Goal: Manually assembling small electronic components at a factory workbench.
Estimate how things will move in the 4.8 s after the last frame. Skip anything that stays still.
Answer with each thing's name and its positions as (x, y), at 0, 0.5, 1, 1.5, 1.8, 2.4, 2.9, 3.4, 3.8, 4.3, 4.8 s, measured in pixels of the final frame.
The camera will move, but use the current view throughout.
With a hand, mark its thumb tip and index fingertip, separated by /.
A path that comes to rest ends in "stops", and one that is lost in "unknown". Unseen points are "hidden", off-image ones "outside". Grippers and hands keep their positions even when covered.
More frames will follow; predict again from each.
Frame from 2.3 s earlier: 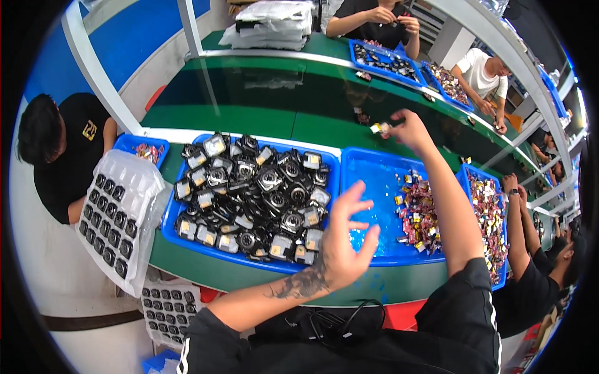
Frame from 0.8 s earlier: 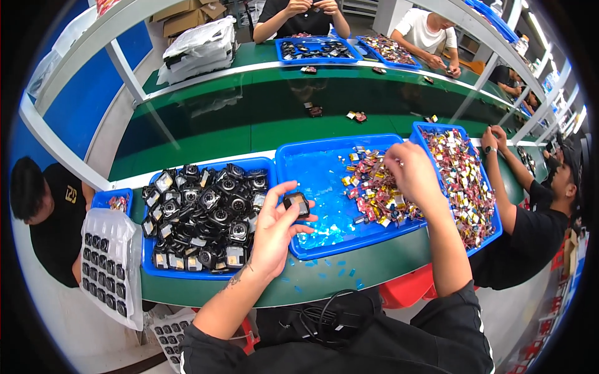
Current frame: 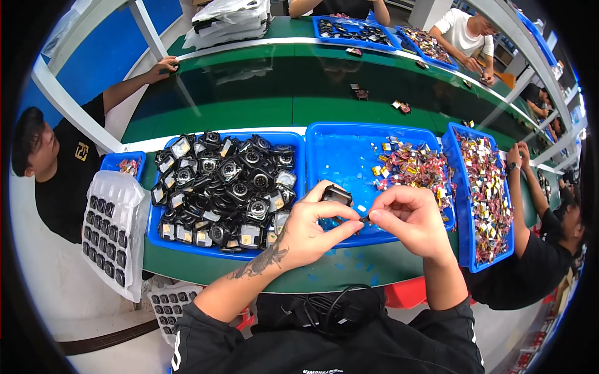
black watch case: (337, 195) (324, 186) (336, 182) (346, 186) (351, 189) (362, 193) (368, 202) (361, 193) (365, 200) (365, 213) (369, 223)
red circuit board with battery: (367, 219) (355, 198) (344, 215) (347, 204) (351, 204) (363, 208) (370, 227) (362, 216) (368, 222) (372, 231) (374, 233)
left hand: (357, 229)/(356, 221) (348, 211)/(347, 205) (339, 200)/(336, 161) (346, 206)/(348, 175) (345, 205)/(350, 181) (347, 212)/(351, 185) (349, 217)/(355, 192) (343, 205)/(344, 174) (344, 219)/(363, 205) (353, 233)/(363, 219) (356, 241)/(357, 238)
right hand: (373, 215)/(372, 213) (363, 206)/(359, 189) (353, 202)/(349, 191) (355, 202)/(353, 192) (358, 205)/(357, 198) (360, 207)/(362, 202) (367, 210)/(380, 211) (357, 233)/(370, 206) (371, 228)/(373, 216) (377, 228)/(376, 226) (374, 229)/(373, 235)

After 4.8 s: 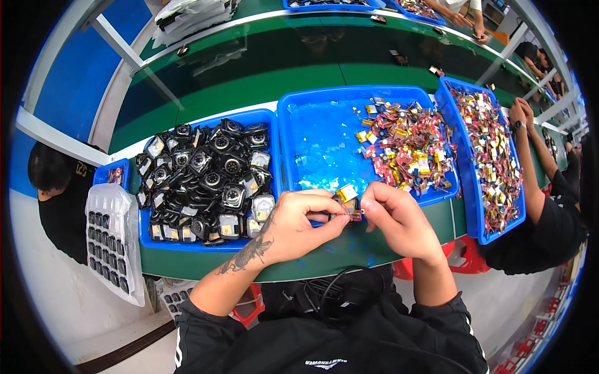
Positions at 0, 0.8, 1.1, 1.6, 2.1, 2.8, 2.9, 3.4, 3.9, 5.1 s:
black watch case: (344, 203) (349, 196) (348, 193) (325, 181) (309, 74) (318, 64) stops
red circuit board with battery: (354, 214) (353, 199) (352, 197) (328, 184) (311, 74) (320, 65) stops
black watch case: hidden hidden hidden hidden hidden (259, 116) (244, 147) (288, 160) (311, 180) (314, 186)
red circuit board with battery: hidden hidden hidden hidden hidden hidden hidden (370, 103) (361, 176) (357, 198)
left hand: (343, 220)/(343, 217) (344, 212)/(349, 184) (345, 208)/(335, 158) (340, 195)/(309, 150) (366, 242)/(357, 236) (262, 171)/(206, 149) (255, 155)/(234, 134) (306, 167)/(303, 135) (340, 201)/(345, 170) (342, 214)/(341, 208)
right hand: (361, 205)/(363, 212) (357, 208)/(373, 176) (357, 206)/(376, 174) (347, 180)/(356, 145) (322, 71)/(328, 63) (265, 121)/(262, 111) (266, 141)/(258, 133) (373, 105)/(375, 106) (364, 151)/(354, 155) (347, 200)/(345, 195)

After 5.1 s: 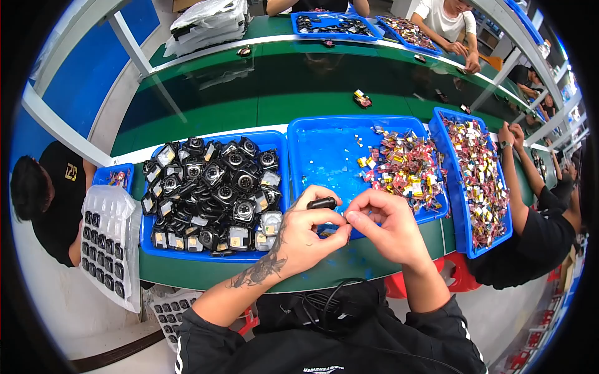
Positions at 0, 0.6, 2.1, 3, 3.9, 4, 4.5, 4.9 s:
black watch case: (322, 204) (327, 215) (317, 188) (342, 194) (341, 194) (338, 201) (343, 198) (346, 211)
red circuit board with battery: (360, 216) (360, 220) (358, 209) (344, 218) (353, 218) (356, 213) (360, 208) (354, 214)
left hand: (346, 229)/(345, 224) (345, 228)/(345, 221) (323, 197)/(319, 165) (337, 213)/(341, 178) (335, 214)/(351, 203) (338, 216)/(349, 201) (345, 217)/(352, 204) (344, 222)/(354, 199)
right hand: (352, 217)/(350, 212) (358, 218)/(357, 218) (360, 201)/(357, 192) (345, 204)/(347, 198) (358, 220)/(359, 207) (363, 216)/(362, 206) (356, 216)/(364, 192) (357, 216)/(368, 188)

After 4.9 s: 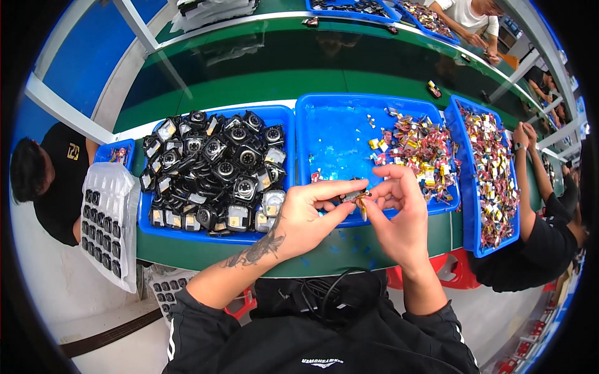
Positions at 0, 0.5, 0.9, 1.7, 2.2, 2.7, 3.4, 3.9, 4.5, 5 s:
black watch case: (352, 194) (345, 185) (326, 72) (335, 75) stops
red circuit board with battery: (361, 199) (349, 193) (325, 75) (333, 75) stops
black watch case: hidden hidden hidden (264, 138) (286, 146) (315, 155) (320, 169) (318, 167) (327, 186) (310, 173)
red circuit board with battery: (316, 176) (316, 176) (316, 176) (316, 176) (322, 182) (353, 180) (343, 187) (354, 189) (360, 205) (336, 183)
left hand: (350, 207)/(361, 182) (348, 199)/(346, 154) (356, 217)/(375, 204) (286, 202)/(273, 183) (270, 139)/(289, 131) (336, 189)/(344, 174) (340, 199)/(340, 187) (345, 200)/(341, 190) (353, 211)/(348, 200) (337, 181)/(338, 182)
right hand: (364, 200)/(377, 172) (354, 196)/(365, 166) (329, 82)/(338, 68) (271, 144)/(270, 128) (332, 190)/(338, 181) (362, 185)/(365, 164) (347, 194)/(351, 186) (360, 182)/(358, 182) (354, 192)/(352, 202) (360, 158)/(361, 152)

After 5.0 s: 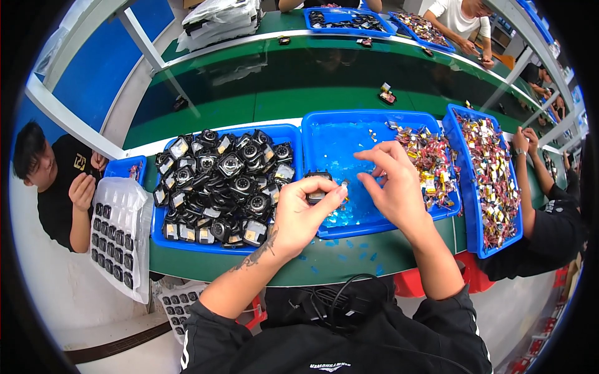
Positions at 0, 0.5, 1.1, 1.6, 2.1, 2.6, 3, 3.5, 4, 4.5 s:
black watch case: (318, 186) (314, 178) (354, 188) (354, 182) (358, 179) (362, 182) (359, 175) (359, 194) (369, 202) (359, 210)
red circuit board with battery: (343, 194) (371, 187) (357, 214) (359, 196) (356, 205) (358, 212) (354, 205) (367, 214) (376, 220) (369, 207)
left hand: (344, 193)/(344, 194) (329, 186)/(322, 154) (350, 210)/(347, 171) (333, 190)/(340, 173) (341, 196)/(346, 175) (344, 204)/(347, 179) (335, 194)/(337, 172) (348, 213)/(361, 197) (351, 220)/(363, 208) (353, 213)/(358, 204)
right hand: (364, 171)/(364, 165) (380, 173)/(372, 166) (364, 195)/(356, 187) (364, 198)/(360, 184) (359, 195)/(359, 187) (357, 197)/(371, 193) (347, 217)/(365, 196) (372, 214)/(373, 205) (379, 214)/(378, 208) (375, 209)/(373, 206)

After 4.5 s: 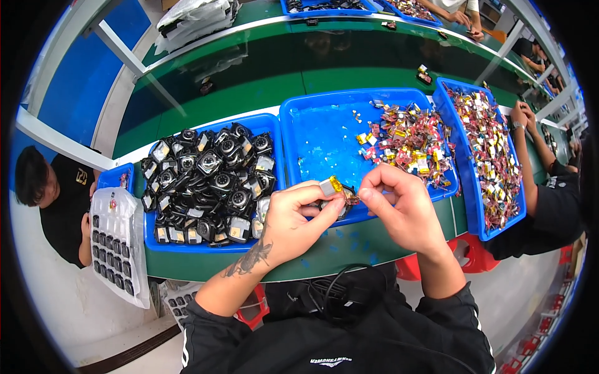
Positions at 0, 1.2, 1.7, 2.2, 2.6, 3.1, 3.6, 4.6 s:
black watch case: (335, 201) (336, 186) (334, 180) (334, 173) (320, 175) (325, 78) (342, 70) (342, 70)
red circuit board with battery: (349, 196) (340, 183) (340, 176) (334, 177) (318, 179) (322, 78) (343, 71) (343, 71)
black watch case: hidden hidden hidden hidden hidden hidden (232, 146) (316, 170)
left hand: (339, 202)/(344, 192) (333, 192)/(338, 184) (336, 191)/(342, 175) (334, 191)/(328, 154) (329, 186)/(319, 152) (348, 217)/(364, 208) (338, 229)/(320, 226) (309, 166)/(297, 171)
right hand: (362, 196)/(361, 193) (356, 179)/(357, 174) (347, 185)/(354, 170) (345, 186)/(359, 163) (339, 184)/(343, 159) (329, 82)/(339, 67) (235, 158)/(230, 140) (432, 144)/(432, 142)

